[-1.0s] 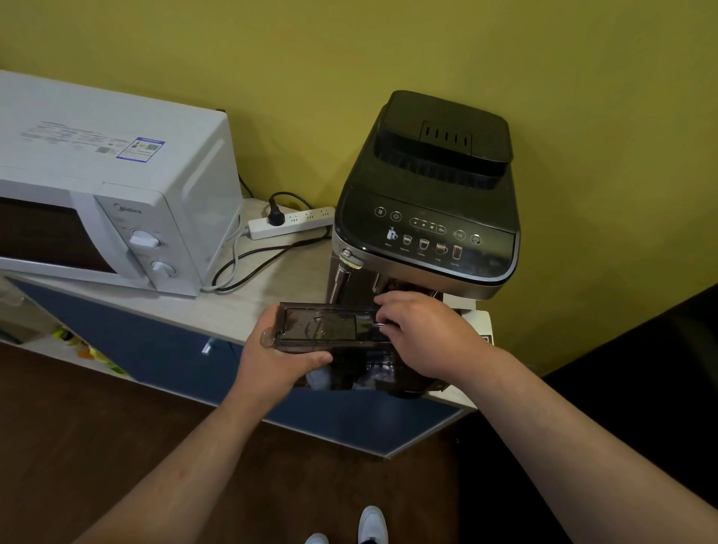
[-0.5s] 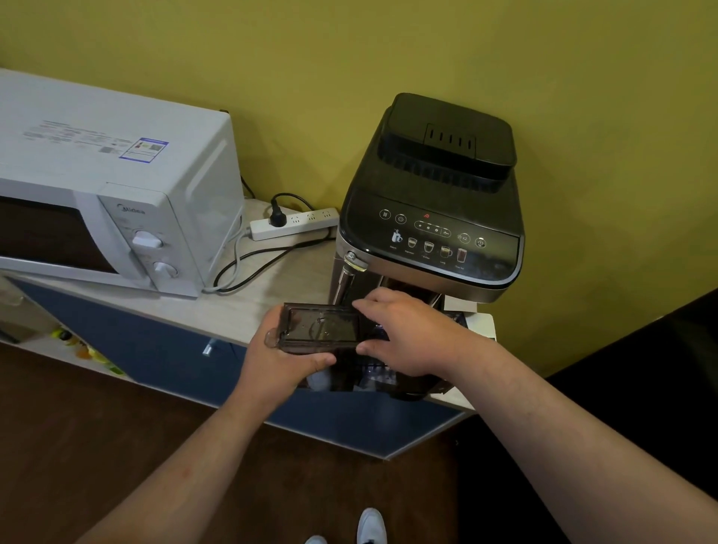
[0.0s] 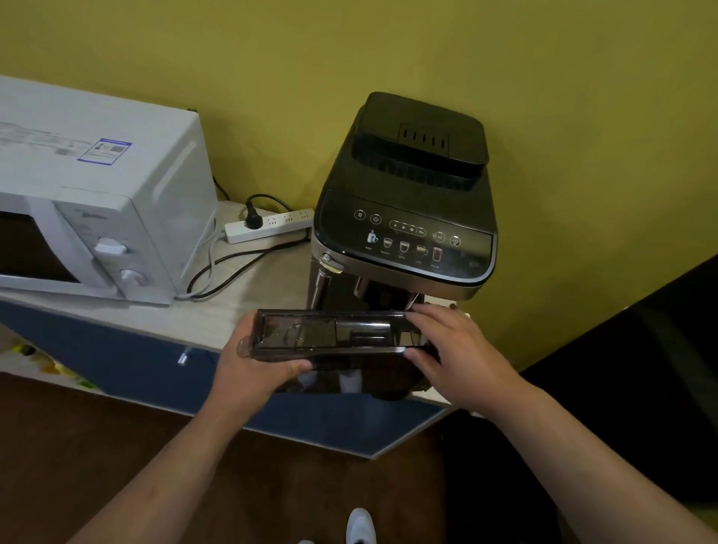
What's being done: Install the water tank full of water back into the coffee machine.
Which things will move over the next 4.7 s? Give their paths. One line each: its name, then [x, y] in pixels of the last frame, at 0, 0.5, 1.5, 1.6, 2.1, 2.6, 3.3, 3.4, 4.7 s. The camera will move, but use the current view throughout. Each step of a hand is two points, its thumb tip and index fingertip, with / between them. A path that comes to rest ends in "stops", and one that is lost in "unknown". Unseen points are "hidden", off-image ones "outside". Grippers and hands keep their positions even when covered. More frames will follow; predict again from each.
smoky transparent water tank with silver front: [357, 352] [358, 351] [376, 372] [387, 382] [441, 471] [504, 539] [480, 447] [481, 444] [460, 423]
left hand: [309, 368]/[283, 320] [310, 365]/[287, 318] [304, 361]/[302, 317] [322, 372]/[318, 323] [369, 408]/[365, 358] [362, 333]/[337, 283] [380, 239]/[327, 192] [381, 239]/[328, 190] [371, 246]/[317, 185]
right hand: [402, 348]/[402, 307] [434, 343]/[436, 301] [466, 443]/[453, 373] [474, 471]/[463, 390] outside/[544, 498] outside [465, 539]/[510, 517] [457, 532]/[505, 507] [422, 483]/[477, 476]

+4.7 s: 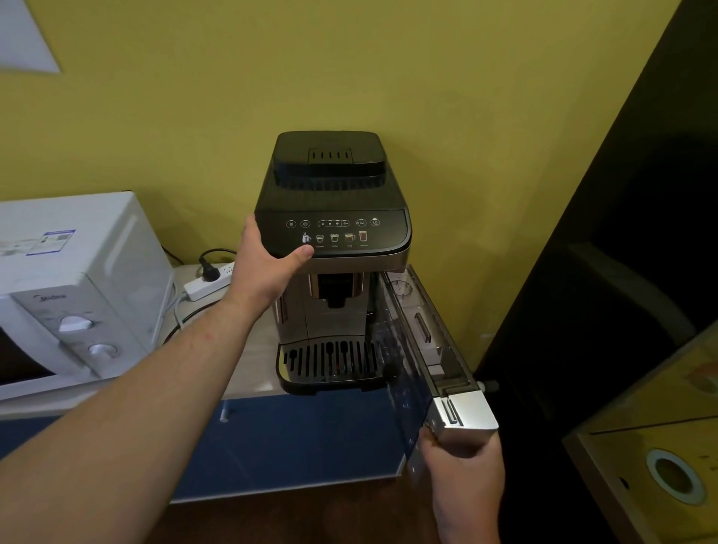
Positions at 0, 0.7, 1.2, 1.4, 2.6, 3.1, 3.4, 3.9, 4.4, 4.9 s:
smoky transparent water tank with silver front: [427, 368] [428, 371] [421, 360] [418, 353] [402, 332] [399, 328] [397, 317] [398, 328] [394, 321] [389, 312]
left hand: [308, 247]/[250, 212] [315, 246]/[260, 210] [313, 247]/[259, 210] [316, 243]/[264, 210] [315, 246]/[263, 210] [312, 247]/[254, 211] [313, 246]/[259, 212] stops
right hand: [411, 429]/[455, 407] [407, 442]/[452, 423] [397, 418]/[441, 400] [396, 403]/[438, 387] [374, 378]/[414, 361] [371, 365]/[406, 351] [370, 347]/[401, 331] [387, 350]/[399, 327] [384, 335]/[393, 322] [379, 314]/[390, 308]

